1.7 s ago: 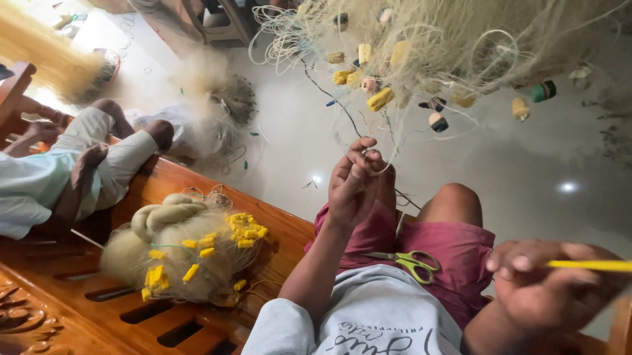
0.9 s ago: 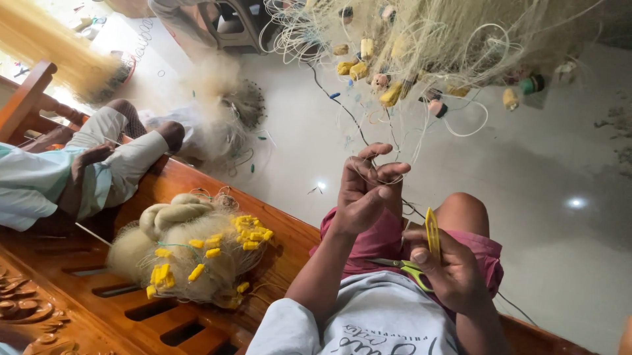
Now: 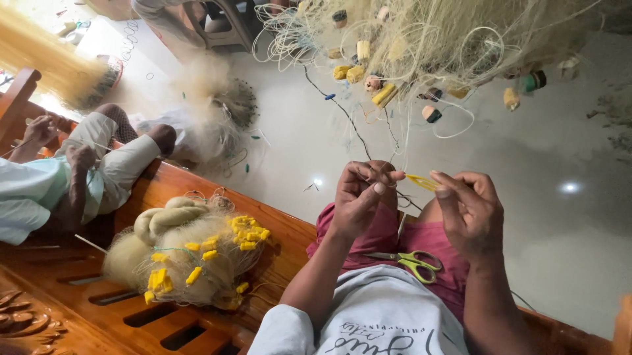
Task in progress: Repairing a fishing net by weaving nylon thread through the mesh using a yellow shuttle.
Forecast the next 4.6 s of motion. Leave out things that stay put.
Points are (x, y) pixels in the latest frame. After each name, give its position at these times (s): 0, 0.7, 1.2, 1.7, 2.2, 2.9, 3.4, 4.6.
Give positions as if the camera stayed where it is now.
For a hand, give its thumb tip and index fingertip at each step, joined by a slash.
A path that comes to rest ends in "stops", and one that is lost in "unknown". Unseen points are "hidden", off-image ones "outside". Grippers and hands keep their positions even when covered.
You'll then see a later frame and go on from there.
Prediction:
yellow netting shuttle: (431, 184) (421, 179) (596, 269) (431, 203) (412, 185) (479, 214) (403, 245) (432, 248)
pale nylon fishing net with assorted floats: (425, 44) (429, 52) (430, 37) (422, 32) (419, 37) (426, 56) (419, 61) (375, 48)
left hand: (382, 186)/(371, 177) (404, 198)/(395, 189) (387, 181)/(382, 180) (387, 177)/(374, 165) (388, 181)/(375, 172) (379, 185)/(371, 180) (376, 194)/(370, 186) (386, 177)/(388, 174)
right hand: (441, 188)/(436, 172) (412, 189)/(432, 161) (597, 298)/(596, 271) (440, 215)/(431, 205) (418, 192)/(412, 183) (466, 225)/(471, 209) (397, 248)/(389, 235) (408, 243)/(404, 237)

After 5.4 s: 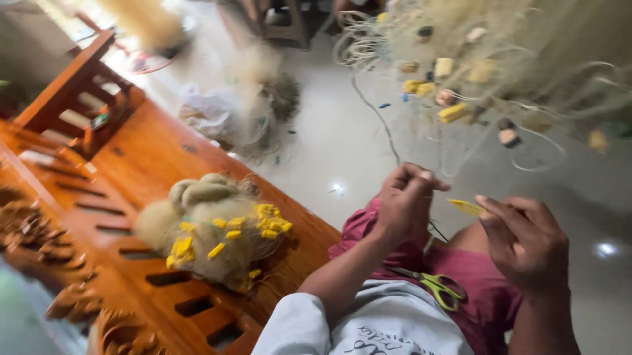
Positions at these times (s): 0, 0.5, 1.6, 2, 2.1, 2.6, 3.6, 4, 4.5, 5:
yellow netting shuttle: (474, 208) (467, 190) (459, 279) (489, 285) (489, 303) (491, 199) (534, 218) (508, 254) (544, 275) (558, 258)
pale nylon fishing net with assorted floats: (494, 64) (516, 64) (503, 67) (508, 67) (510, 68) (517, 66) (502, 50) (505, 58) (510, 56) (517, 52)
left hand: (431, 177)/(426, 181) (433, 174)/(431, 184) (461, 196)/(440, 199) (457, 207)/(446, 201) (462, 215)/(447, 198) (441, 180)/(438, 188) (473, 195)/(454, 199) (477, 201)/(452, 207) (469, 203)/(456, 205) (455, 180)/(446, 188)
right hand: (488, 215)/(481, 200) (478, 193)/(483, 183) (462, 296)/(441, 288) (488, 297)/(462, 279) (492, 313)/(468, 292) (512, 205)/(508, 194) (520, 234)/(515, 218) (474, 239)/(460, 233) (523, 267)/(501, 233) (575, 268)/(533, 234)

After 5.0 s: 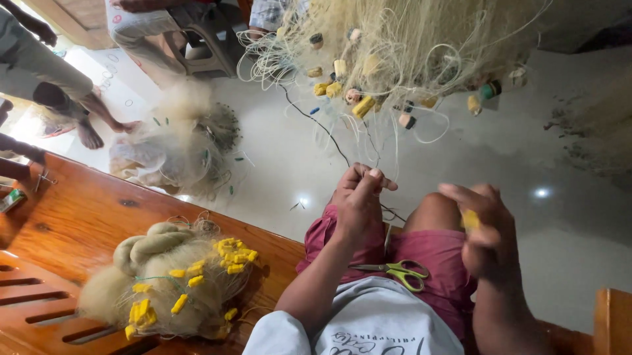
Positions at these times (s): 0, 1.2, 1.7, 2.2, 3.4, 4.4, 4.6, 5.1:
yellow netting shuttle: (471, 221) (511, 234) (422, 232) (458, 222) (370, 201) (372, 208) stops
green-handled scissors: (394, 269) (394, 269) (394, 269) (394, 269) (396, 272) (440, 200) (440, 199) (439, 194)
pale nylon fishing net with assorted floats: (395, 54) (395, 61) (392, 67) (394, 65) (401, 63) (380, 66) (379, 65) (384, 61)
left hand: (379, 173)/(373, 183) (392, 178)/(392, 189) (398, 188)/(383, 194) (404, 206)/(393, 194) (372, 184)/(377, 185) (378, 188)/(384, 192) (381, 187)/(387, 192) (371, 183)/(379, 190)
right hand: (482, 226)/(450, 205) (488, 230)/(467, 223) (409, 237)/(398, 227) (434, 223)/(423, 219) (412, 286)/(403, 257) (453, 211)/(449, 186) (454, 208)/(447, 182) (455, 206)/(447, 178)

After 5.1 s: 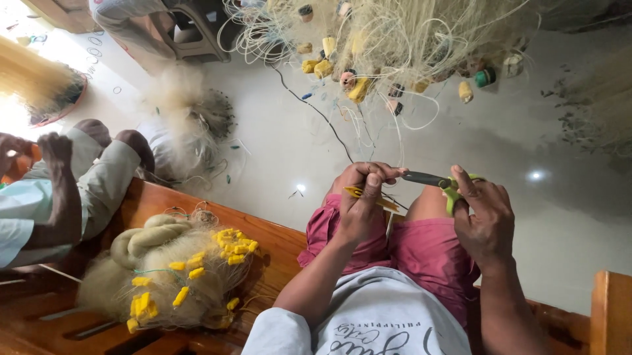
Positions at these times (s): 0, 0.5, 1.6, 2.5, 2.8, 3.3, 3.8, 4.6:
yellow netting shuttle: (373, 199) (373, 198) (421, 200) (605, 208) outside outside outside (527, 203)
green-handled scissors: (445, 184) (443, 184) (406, 278) stops
pale nylon fishing net with assorted floats: (390, 41) (401, 45) (394, 36) (408, 3) (433, 5) (444, 16) (437, 29) (438, 18)
left hand: (375, 175)/(383, 181) (388, 175)/(393, 184) (446, 189)/(454, 186) (513, 181)/(522, 190) (457, 75)/(471, 61) (401, 138)/(398, 133) (417, 170)/(401, 159) (518, 216)/(498, 184)
right hand: (461, 196)/(454, 168) (458, 193)/(451, 168) (464, 226)/(469, 209) (588, 192)/(563, 158) outside outside outside (589, 193)/(531, 181)

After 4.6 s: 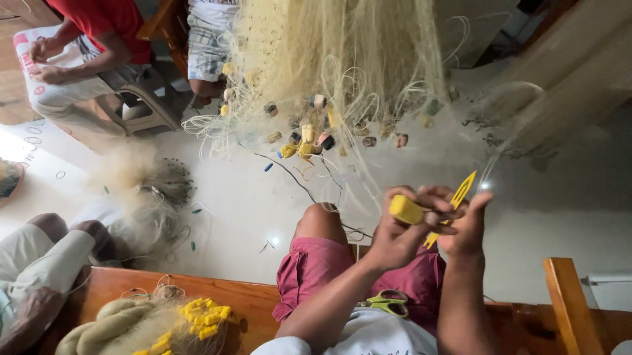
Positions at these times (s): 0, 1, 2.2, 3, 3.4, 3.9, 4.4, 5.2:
yellow netting shuttle: (450, 209) (572, 189) (570, 183) (562, 184) (558, 195) (582, 202) (589, 212) (563, 187)
pale nylon fishing net with assorted floats: (341, 79) (349, 61) (339, 72) (331, 69) (351, 75) (363, 74) (358, 74) (329, 79)
left hand: (439, 220)/(418, 198) (352, 169)/(354, 155) (475, 201)/(479, 202) (330, 179)/(345, 168) (317, 180)/(328, 170) (281, 189)/(282, 178) (275, 212)/(275, 205) (279, 194)/(277, 184)
right hand: (489, 191)/(448, 190) (585, 158)/(563, 162) (562, 169)/(548, 143) (594, 157)/(580, 147) (578, 166)/(567, 165) (609, 174)/(595, 177) outside/(615, 186) (605, 157)/(583, 162)

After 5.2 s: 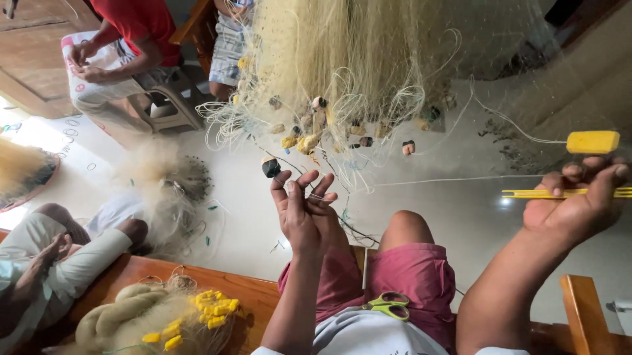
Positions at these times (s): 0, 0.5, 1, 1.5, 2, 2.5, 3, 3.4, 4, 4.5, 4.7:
yellow netting shuttle: (578, 193) (570, 191) (469, 193) (597, 200) (583, 204) (491, 197) (591, 177) (585, 179) (562, 177) (565, 167) (513, 172)
pale nylon fishing net with assorted floats: (346, 77) (349, 80) (352, 76) (365, 64) (359, 72) (356, 72) (362, 71) (367, 70) (361, 82) (355, 85) (356, 84)
left hand: (292, 185)/(290, 176) (300, 188)/(299, 179) (439, 188)/(437, 178) (424, 120)/(445, 102) (359, 162)/(377, 154) (422, 164)/(443, 161) (474, 150)/(483, 105) (348, 152)/(354, 146) (319, 170)/(318, 162) (375, 201)/(369, 192) (422, 203)/(416, 179)
right hand: (622, 164)/(600, 168) (606, 160)/(589, 163) (495, 185)/(456, 173) (614, 171)/(590, 152) (602, 177)/(577, 174) (521, 168)/(485, 169) (610, 147)/(581, 131) (607, 147)/(582, 140) (578, 148)/(568, 144) (576, 136)/(574, 132) (521, 141)/(500, 139)

